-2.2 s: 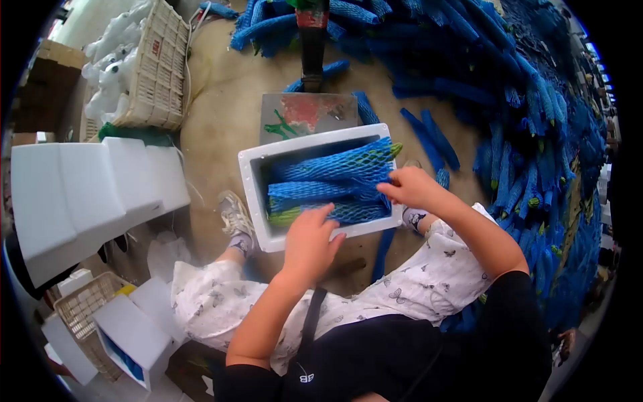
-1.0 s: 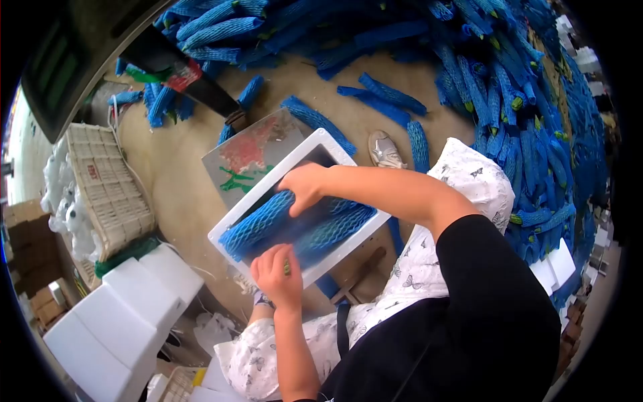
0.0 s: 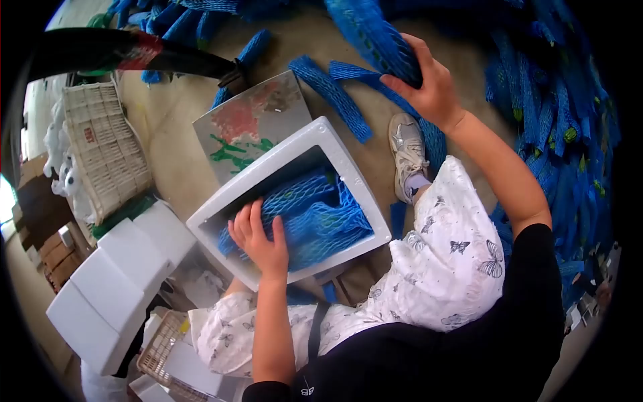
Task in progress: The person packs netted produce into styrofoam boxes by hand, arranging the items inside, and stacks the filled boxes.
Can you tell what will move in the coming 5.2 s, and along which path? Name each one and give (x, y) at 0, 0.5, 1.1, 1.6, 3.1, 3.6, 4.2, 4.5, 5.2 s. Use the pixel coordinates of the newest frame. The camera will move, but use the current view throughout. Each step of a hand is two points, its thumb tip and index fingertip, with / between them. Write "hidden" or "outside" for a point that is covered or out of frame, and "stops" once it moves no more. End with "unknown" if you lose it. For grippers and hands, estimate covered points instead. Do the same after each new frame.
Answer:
white styrofoam box: (289, 206) (256, 241) (245, 234) (257, 237) (208, 301) outside outside outside hidden
white styrofoam box: (95, 317) (95, 317) (95, 317) (95, 317) (95, 317) (95, 317) (95, 317) (99, 321) (226, 254)
gourd in blue net: (374, 38) (232, 215) (215, 223) (215, 237) (159, 330) (159, 330) hidden hidden hidden
left hand: (277, 216)/(260, 202) (264, 261)/(254, 251) (237, 293)/(229, 308) (254, 241)/(236, 234) (195, 343)/(183, 335) outside outside outside (256, 359)/(220, 355)
right hand: (384, 79)/(394, 40) (252, 216)/(218, 193) (298, 303)/(285, 296) (249, 231)/(232, 230) (296, 291)/(308, 266) outside (192, 380)/(177, 380) (110, 365)/(93, 360) (329, 345)/(318, 358)

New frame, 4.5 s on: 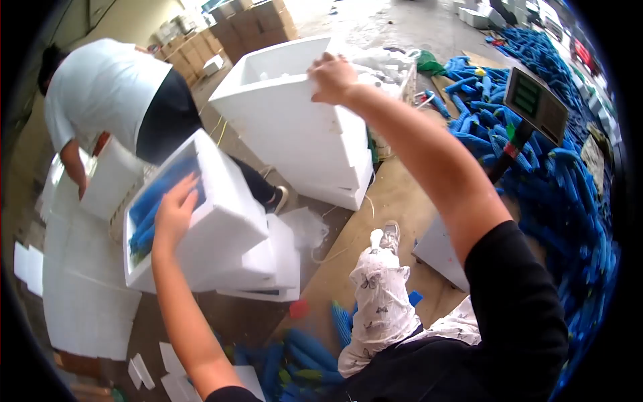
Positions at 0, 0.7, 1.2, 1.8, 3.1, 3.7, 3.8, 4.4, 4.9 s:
white styrofoam box: (191, 211) hidden hidden hidden (259, 193) stops
white styrofoam box: (281, 100) (473, 219) (449, 259) (451, 254) (461, 243) (468, 236) stops
gourd in blue net: (515, 292) (515, 292) (515, 292) (526, 231) (455, 233) (464, 243) stops
left hand: (194, 194)/(196, 181) (471, 258)/(484, 228) (459, 285)/(459, 269) (460, 273)/(469, 270) (465, 252)/(462, 247) (458, 248)/(450, 249) stops
right hand: (313, 101)/(311, 73) (511, 273)/(516, 265) (529, 273)/(530, 267) (517, 243)/(530, 233) (465, 244)/(463, 240) (483, 285)/(487, 279) (487, 284)/(490, 278) (530, 230)/(529, 226) (525, 233)/(525, 224)

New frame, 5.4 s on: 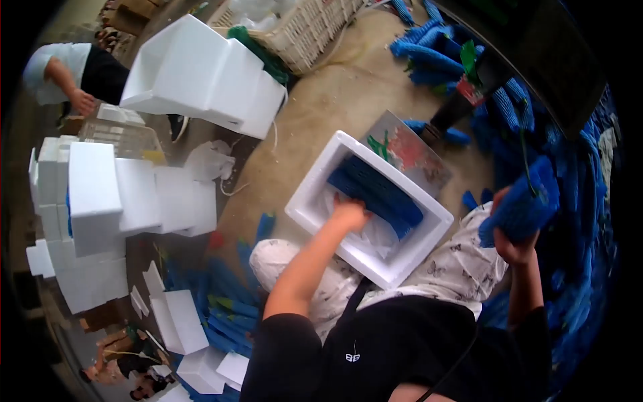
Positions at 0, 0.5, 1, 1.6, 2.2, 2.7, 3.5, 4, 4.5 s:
white styrofoam box: (369, 209) (369, 209) (369, 209) (369, 209) (372, 210) (405, 188) (396, 189) stops
gourd in blue net: (522, 206) (350, 191) (364, 206) (370, 208) (377, 209) (397, 179) (409, 181) hidden hidden
gourd in blue net: hidden hidden hidden hidden hidden hidden (503, 173) (387, 196) (405, 192)
gourd in blue net: hidden hidden hidden hidden hidden hidden (521, 166) (413, 167) (406, 164)
left hand: (369, 216)/(362, 208) (356, 229)/(352, 215) (345, 202)/(355, 189) (354, 194)/(356, 194) (373, 225)/(392, 202) (403, 189)/(399, 186) (402, 196)/(401, 194) (365, 216)/(379, 189) (364, 201)/(376, 181)
right hand: (497, 220)/(525, 183) (353, 214)/(365, 195) (371, 224)/(376, 212) (391, 228)/(390, 227) (428, 236)/(445, 228) (450, 166)/(458, 158) (503, 183)/(531, 162) (420, 179)/(412, 156) (437, 162)/(435, 150)

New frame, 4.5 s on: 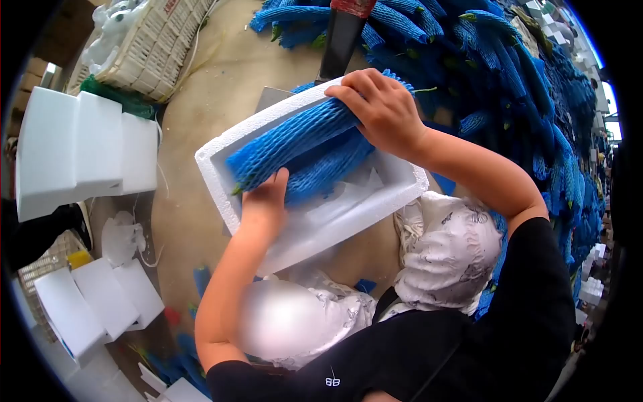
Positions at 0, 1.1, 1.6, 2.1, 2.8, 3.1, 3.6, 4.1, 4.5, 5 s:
gourd in blue net: (327, 169) (307, 179) (304, 187) (308, 180) (348, 136) (345, 148) (332, 151) (336, 147) (337, 143) (320, 148)
gourd in blue net: (306, 131) (273, 146) (289, 149) (293, 143) (331, 120) stops
gourd in blue net: hidden hidden hidden hidden hidden hidden hidden (374, 86) (392, 135) (290, 193)
gourd in blue net: hidden hidden hidden hidden hidden hidden hidden (397, 72) (412, 116) (297, 138)
left hand: (282, 205)/(283, 174) (293, 203)/(290, 171) (290, 209)/(285, 182) (289, 205)/(278, 178) (299, 183)/(312, 140) (297, 189)/(300, 138) (292, 196)/(286, 144) (296, 192)/(293, 140) (291, 184)/(304, 137) (217, 199)/(222, 187)
right hand: (349, 106)/(337, 90) (293, 149)/(250, 130) (280, 176)/(244, 180) (275, 167)/(241, 164) (366, 153)/(359, 145) (419, 85)/(423, 69) (416, 78)/(429, 63) (385, 108)/(390, 75) (406, 155)/(405, 128) (338, 188)/(295, 171)

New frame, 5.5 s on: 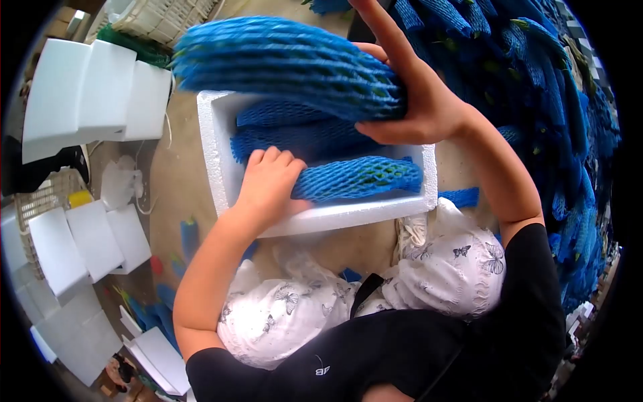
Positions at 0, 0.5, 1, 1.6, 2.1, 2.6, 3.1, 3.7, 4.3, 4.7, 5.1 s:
gourd in blue net: (347, 179) (340, 204) (340, 204) hidden hidden hidden hidden hidden hidden hidden hidden
gourd in blue net: (291, 68) (312, 164) (341, 178) (363, 177) (362, 175) (364, 175) hidden hidden hidden hidden hidden
pair of gourds in blue nets: hidden hidden hidden (552, 78) (541, 72) (544, 91) (372, 153) (322, 148) (344, 147) (331, 164) (352, 156)
left hand: (302, 201)/(306, 174) (280, 185)/(275, 163) (289, 201)/(290, 179) (373, 206)/(388, 183) (375, 201)/(391, 179) (379, 197)/(401, 176) (299, 201)/(335, 156) (314, 207)/(338, 175) (320, 210)/(336, 157) (301, 205)/(310, 182) (334, 189)/(364, 156)
right hand: (362, 124)/(328, 31) (342, 175)/(306, 153) (389, 182)/(386, 175) (548, 104)/(565, 89) (535, 83)/(557, 71) (540, 110)/(559, 98) (413, 192)/(383, 99) (328, 147)/(300, 99) (379, 154)/(369, 95) (377, 143)/(379, 133) (555, 97)/(563, 80)

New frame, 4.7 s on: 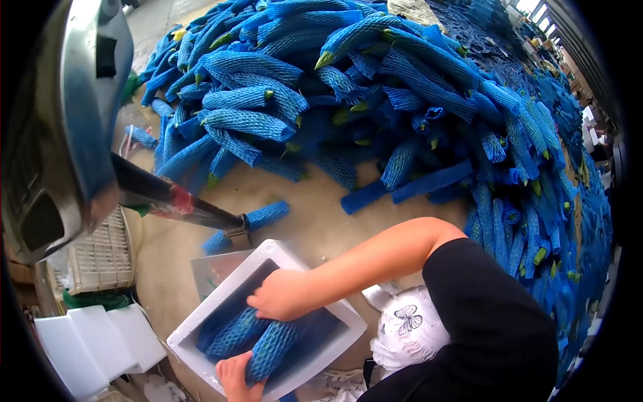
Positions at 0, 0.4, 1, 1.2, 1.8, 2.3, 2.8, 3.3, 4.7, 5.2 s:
pair of gourds in blue nets: (259, 337) (269, 320) (270, 313) (254, 319) (254, 319) (254, 319) (254, 319) (254, 319) (254, 319) hidden
gourd in blue net: hidden hidden (394, 117) outside (286, 346) (286, 346) (286, 346) (286, 346) (286, 346) hidden
gourd in blue net: hidden hidden hidden hidden hidden hidden (398, 163) (398, 163) (398, 163) (240, 377)
left hand: (258, 373)/(252, 360) (269, 353)/(263, 332) (264, 355)/(254, 329) (187, 373)/(191, 352) outside/(214, 393) (270, 392)/(245, 373) (265, 375)/(254, 354) (265, 377)/(249, 355) (260, 374)/(249, 350) (224, 377)/(202, 361)
right hand: (267, 316)/(266, 304) (373, 118)/(364, 94) (391, 186)/(404, 113) outside (296, 396)/(282, 396) (307, 380)/(301, 376) (359, 40)/(335, 18) (420, 78)/(424, 58) (409, 165)/(393, 153) (284, 389)/(228, 357)

